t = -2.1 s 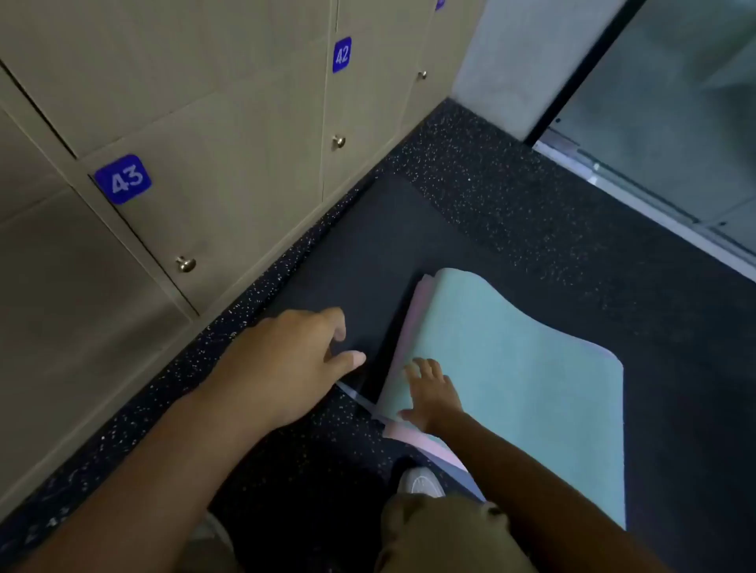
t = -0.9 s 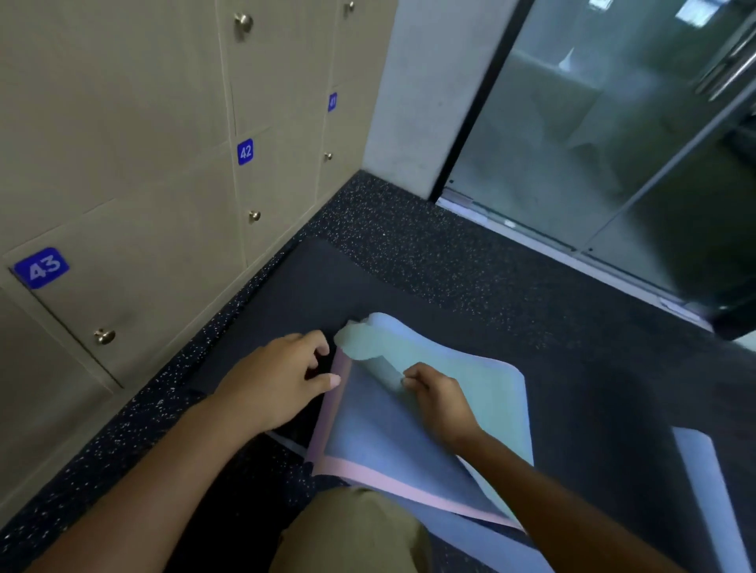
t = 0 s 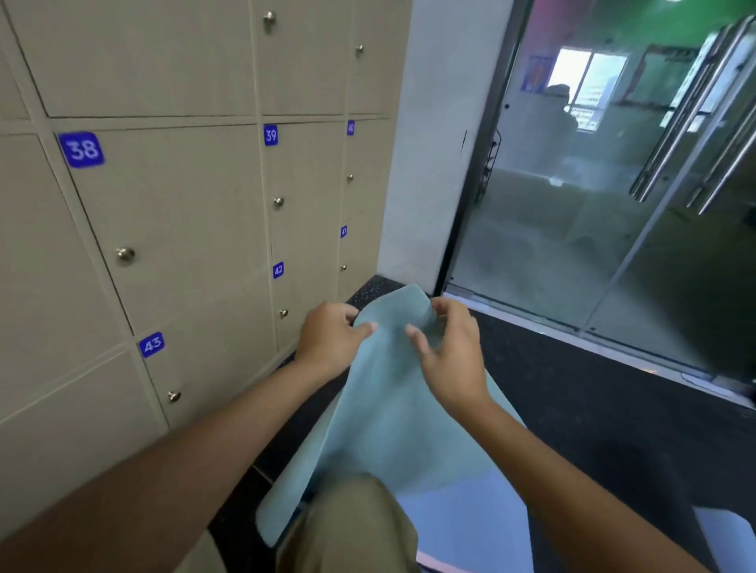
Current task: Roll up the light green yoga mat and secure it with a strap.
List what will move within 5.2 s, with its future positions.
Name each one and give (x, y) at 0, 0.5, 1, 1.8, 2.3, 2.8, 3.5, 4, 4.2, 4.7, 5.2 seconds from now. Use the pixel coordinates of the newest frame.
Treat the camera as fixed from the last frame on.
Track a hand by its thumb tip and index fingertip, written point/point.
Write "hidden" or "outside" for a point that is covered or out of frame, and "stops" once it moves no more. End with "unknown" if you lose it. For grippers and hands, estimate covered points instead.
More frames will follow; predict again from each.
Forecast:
light green yoga mat: (390, 413) (356, 394) (323, 408) hidden hidden hidden hidden hidden hidden hidden hidden
left hand: (373, 326)/(362, 339) (345, 262)/(331, 277) (259, 329)/(245, 334) outside unknown
right hand: (409, 327)/(429, 306) (343, 352)/(354, 357) (334, 324)/(338, 330) outside outside outside outside outside outside outside outside

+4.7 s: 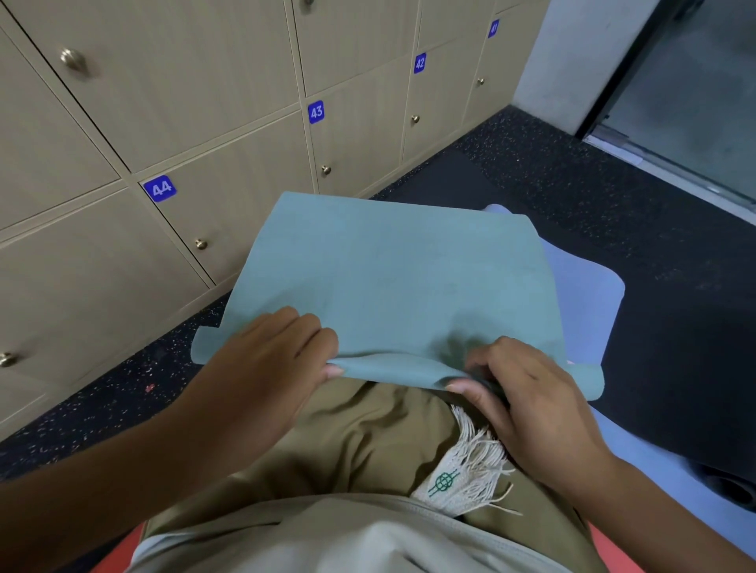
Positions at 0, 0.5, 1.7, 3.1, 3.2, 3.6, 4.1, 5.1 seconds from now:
light green yoga mat: (397, 293) (400, 290) (399, 275) (401, 246) (402, 244) (404, 237) (406, 228) (408, 214)
left hand: (335, 352)/(312, 368) (337, 359)/(311, 349) (331, 318)/(317, 333) (342, 270)/(334, 277) (346, 281)/(334, 278) (347, 278)/(342, 270) (348, 238)/(353, 228) (365, 224)/(362, 210)
right hand: (459, 369)/(477, 370) (447, 362)/(493, 365) (470, 336)/(490, 343) (473, 285)/(485, 298) (469, 280)/(488, 293) (473, 265)/(492, 278) (476, 269)/(477, 260) (465, 241)/(470, 232)

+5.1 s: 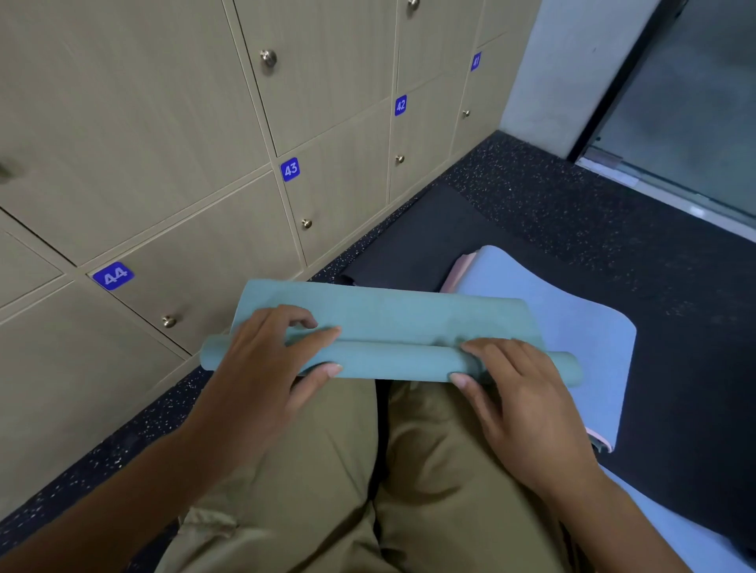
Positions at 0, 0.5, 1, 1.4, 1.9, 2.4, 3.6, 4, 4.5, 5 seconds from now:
light green yoga mat: (387, 338) (390, 327) (392, 313) (392, 300) (389, 285) (393, 275) (383, 512) (382, 561) (384, 542) (390, 501)
left hand: (333, 363)/(331, 331) (344, 356)/(340, 323) (357, 326)/(346, 295) (355, 298)/(358, 286) (368, 289)/(360, 269) (377, 287)/(346, 269) outside/(309, 517) outside outside/(349, 571) outside/(362, 496)
right hand: (459, 373)/(466, 351) (456, 320)/(469, 321) (457, 336)/(474, 312) (450, 315)/(457, 295) (440, 292)/(455, 270) (428, 290)/(446, 268) outside/(501, 500) outside outside/(485, 563) outside/(501, 519)

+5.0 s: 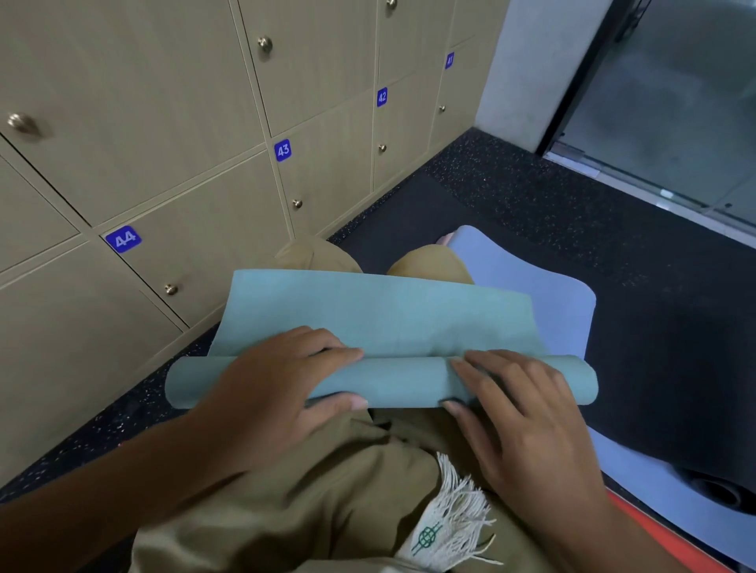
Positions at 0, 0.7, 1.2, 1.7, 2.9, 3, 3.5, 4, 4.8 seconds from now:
light green yoga mat: (380, 352) (381, 325) (387, 304) (391, 291) (405, 252) (409, 247) (443, 208) (420, 225) (465, 213)
left hand: (366, 399)/(359, 356) (382, 370)/(364, 312) (387, 307)/(378, 283) (399, 316)/(383, 265) (432, 264)/(418, 240) (435, 255)/(425, 235) (468, 223)/(457, 162) (462, 227)/(441, 176) (488, 205)/(478, 199)
right hand: (456, 398)/(462, 363) (454, 316)/(460, 313) (452, 314)/(453, 285) (451, 291)/(456, 272) (486, 246)/(531, 220) (499, 240)/(550, 219) (490, 147)/(556, 55) (437, 173)/(437, 96) (527, 144)/(535, 87)

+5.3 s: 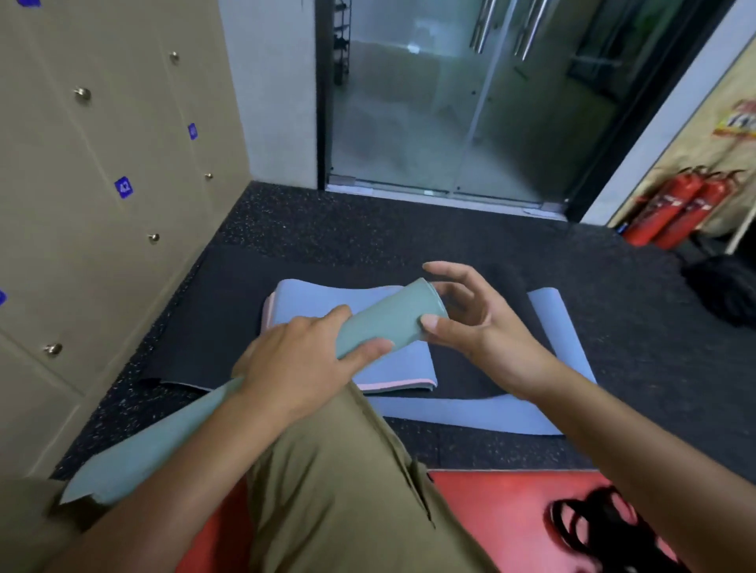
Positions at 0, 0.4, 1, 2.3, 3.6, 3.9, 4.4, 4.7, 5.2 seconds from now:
light green yoga mat: (266, 384) (280, 405) (305, 398) (289, 404) (292, 401) (289, 397) (311, 371) (288, 371) (276, 385)
black loop strap: (569, 523) (569, 523) (589, 536) (518, 447) (419, 357) (410, 348) (368, 343) (344, 353) (342, 358)
left hand: (386, 345)/(345, 334) (419, 401)/(373, 370) (429, 398)/(377, 373) (420, 398)/(374, 374) (316, 420)/(292, 398) (328, 405)/(289, 392) (350, 378)/(317, 359) (329, 384)/(306, 348) (303, 422)/(298, 342)
right hand: (424, 322)/(423, 274) (521, 423)/(514, 399) (571, 531)/(564, 511) (516, 438)/(496, 407) (413, 360)/(407, 328) (399, 343)/(419, 313) (357, 344)/(378, 322) (394, 321)/(412, 312) (387, 310)/(437, 283)

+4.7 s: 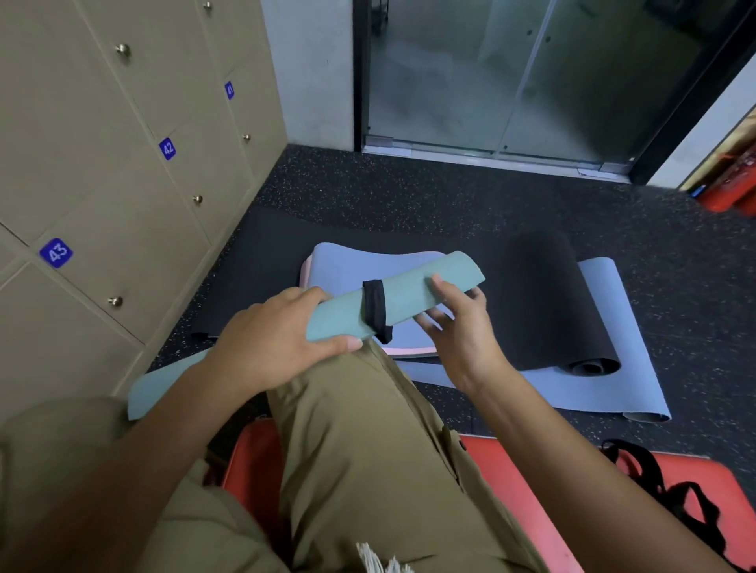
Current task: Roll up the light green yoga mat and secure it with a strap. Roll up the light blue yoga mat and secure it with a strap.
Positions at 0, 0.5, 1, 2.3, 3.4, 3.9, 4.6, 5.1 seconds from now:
light green yoga mat: (319, 325) (308, 336) (259, 304) (13, 447) (64, 470) (81, 435) stops
black loop strap: (376, 310) (374, 313) (325, 261) (43, 382) (87, 434) (87, 416) (87, 416) hidden
left hand: (361, 340)/(338, 305) (334, 376)/(329, 298) (288, 331)/(267, 270) (44, 439)/outside (85, 468)/(48, 466) (76, 384)/(68, 384) (225, 286)/(216, 284) (219, 296)/(209, 298)
right hand: (430, 279)/(449, 272) (423, 266)/(479, 240) (325, 282)/(340, 285) (168, 300)/(166, 293) (187, 335)/(186, 331) (204, 306)/(206, 301) (299, 331)/(297, 303) (307, 340)/(303, 321)

